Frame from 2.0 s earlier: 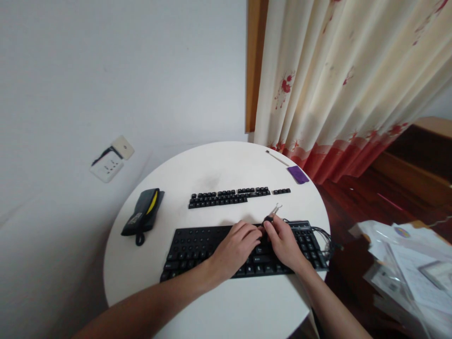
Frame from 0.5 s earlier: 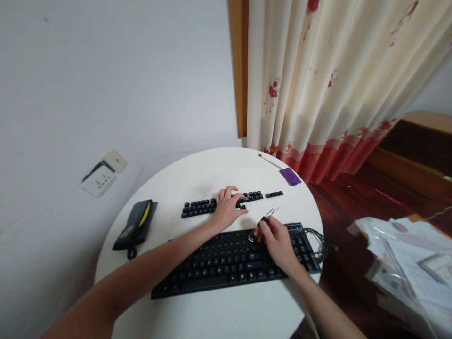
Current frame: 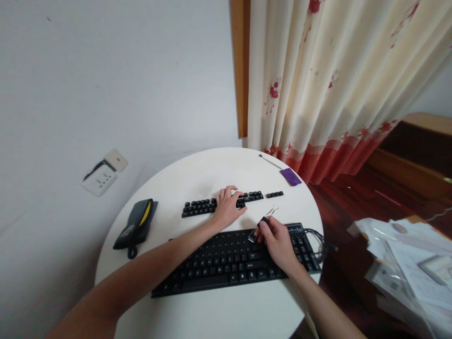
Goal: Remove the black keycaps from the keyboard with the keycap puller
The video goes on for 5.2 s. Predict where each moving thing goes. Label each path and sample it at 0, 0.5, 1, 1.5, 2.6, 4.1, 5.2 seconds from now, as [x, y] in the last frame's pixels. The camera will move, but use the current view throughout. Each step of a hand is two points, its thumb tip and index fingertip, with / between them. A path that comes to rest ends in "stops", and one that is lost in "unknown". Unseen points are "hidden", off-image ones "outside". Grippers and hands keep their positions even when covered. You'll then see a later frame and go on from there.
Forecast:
keycap puller with black handle: [263, 222] [268, 221] [267, 226] [258, 239] [257, 247] [266, 229] [272, 234]
left hand: [245, 208]/[244, 196] [244, 208]/[244, 195] [261, 263]/[259, 240] [261, 258]/[258, 249] [256, 250]/[256, 250] [260, 255]/[260, 247] [262, 256]/[263, 246]
right hand: [260, 221]/[258, 231] [264, 220]/[262, 229] [264, 227]/[266, 237] [257, 242]/[257, 252] [255, 247]/[256, 256] [263, 225]/[267, 241] [266, 228]/[266, 237]

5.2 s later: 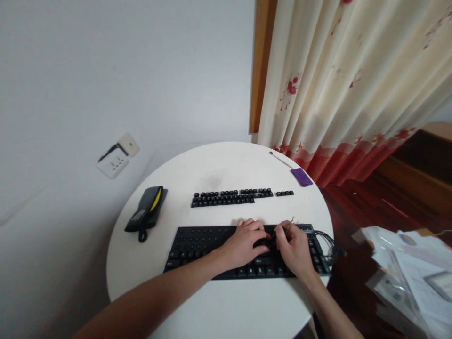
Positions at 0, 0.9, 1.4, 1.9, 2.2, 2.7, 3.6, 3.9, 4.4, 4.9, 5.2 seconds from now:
keycap puller with black handle: [282, 232] [275, 239] [277, 235] [284, 236] [279, 241] [283, 234] stops
black keycap: hidden hidden hidden [259, 233] [258, 234] [260, 224] [263, 209] [260, 202] stops
left hand: [270, 252]/[272, 243] [269, 252]/[267, 246] [269, 251]/[269, 245] [269, 242]/[271, 235] [268, 245]/[269, 238] [266, 239]/[271, 234] [263, 211]/[264, 208] [261, 205]/[261, 203] [262, 204]/[264, 199] [258, 203]/[261, 194] [258, 202]/[261, 192]
right hand: [277, 225]/[276, 234] [268, 237]/[267, 245] [275, 229]/[274, 240] [277, 231]/[269, 233] [271, 236]/[264, 242] [276, 229]/[273, 243] stops

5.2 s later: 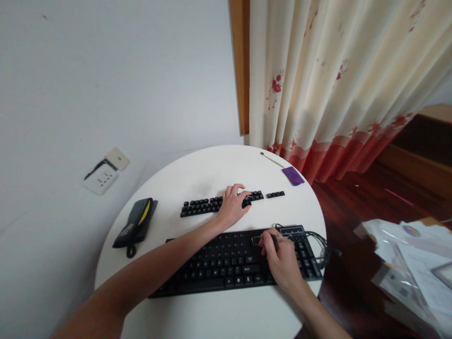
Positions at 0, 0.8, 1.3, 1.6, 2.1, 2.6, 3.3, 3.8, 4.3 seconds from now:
keycap puller with black handle: [273, 239] [273, 239] [307, 231] [282, 243] [264, 247] [272, 233] [273, 232] [277, 229] [277, 229]
left hand: [248, 206]/[251, 196] [241, 208]/[243, 195] [260, 265]/[265, 240] [263, 256]/[266, 247] [264, 256]/[265, 253] [269, 256]/[269, 249] [264, 251]/[270, 244] [257, 209]/[258, 205] [256, 209]/[256, 203]
right hand: [266, 233]/[262, 248] [266, 233]/[262, 246] [301, 226]/[300, 229] [273, 242]/[272, 247] [259, 250]/[260, 257] [267, 233]/[268, 244] [268, 233]/[270, 246] [272, 228]/[271, 243] [272, 229]/[271, 243]

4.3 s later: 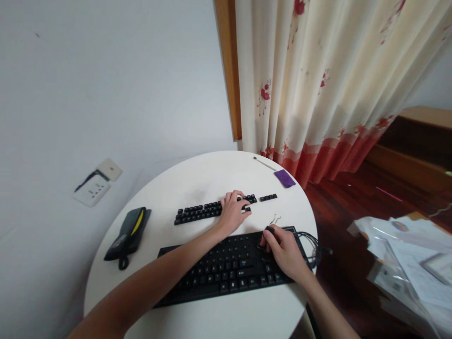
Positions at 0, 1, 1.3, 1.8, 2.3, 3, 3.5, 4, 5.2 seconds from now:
keycap puller with black handle: [269, 231] [275, 228] [280, 231] [279, 237] [276, 234] [265, 237] [267, 235] [273, 228] [293, 223]
left hand: [250, 213]/[250, 207] [250, 210]/[249, 197] [255, 235]/[259, 231] [254, 255]/[263, 250] [258, 262]/[259, 249] [263, 258]/[265, 249] [263, 253]/[267, 248] [267, 248]/[268, 247] [262, 216]/[261, 213]
right hand: [264, 231]/[264, 245] [270, 227]/[269, 239] [275, 232]/[277, 242] [274, 237]/[276, 248] [272, 235]/[271, 237] [263, 244]/[263, 252] [266, 236]/[265, 246] [270, 229]/[271, 241] [291, 221]/[284, 229]

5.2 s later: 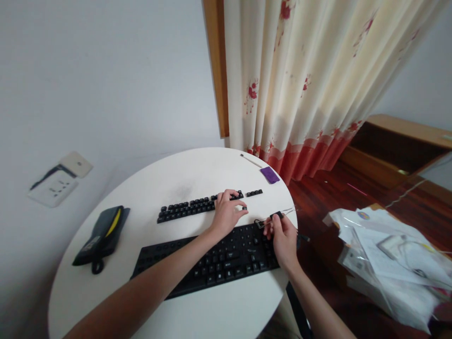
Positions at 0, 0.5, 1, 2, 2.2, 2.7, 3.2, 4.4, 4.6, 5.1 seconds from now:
keycap puller with black handle: [276, 217] [275, 218] [273, 219] [270, 223] [262, 226] [259, 225] [264, 220] stops
black keycap: [244, 208] [239, 205] [239, 202] stops
left hand: [248, 212]/[247, 209] [243, 209]/[241, 205] [242, 206]/[238, 195] [244, 217]/[249, 216] [254, 240]/[257, 237] [258, 245]/[258, 240] [255, 238]/[258, 229] [249, 210]/[249, 206] [247, 207]/[247, 202] [245, 203]/[243, 191]
right hand: [274, 214]/[268, 222] [272, 216]/[266, 225] [271, 217]/[264, 227] [266, 225]/[268, 236] [260, 228]/[261, 237] [259, 226]/[262, 237] [261, 222]/[261, 232] stops

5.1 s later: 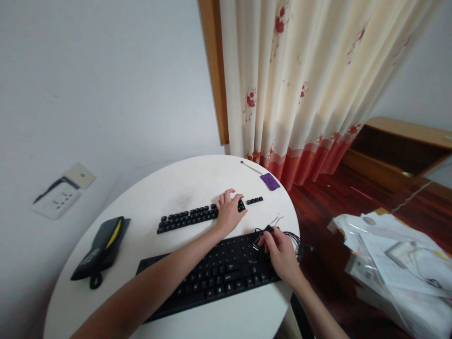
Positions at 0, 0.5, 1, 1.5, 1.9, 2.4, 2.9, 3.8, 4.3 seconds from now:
keycap puller with black handle: [268, 231] [268, 231] [267, 232] [268, 232] [281, 226] [275, 235] [266, 242] [266, 246] [270, 233]
left hand: [245, 211]/[244, 198] [240, 213]/[238, 198] [241, 213]/[239, 198] [236, 211]/[235, 197] [239, 214]/[240, 202] [269, 267]/[270, 243] [264, 253]/[268, 248] stops
right hand: [265, 230]/[261, 243] [264, 231]/[261, 244] [264, 231]/[261, 244] [265, 230]/[261, 244] [279, 225]/[272, 234] [274, 236]/[272, 243] [264, 243]/[264, 250] [267, 248]/[265, 256] [269, 235]/[267, 243]

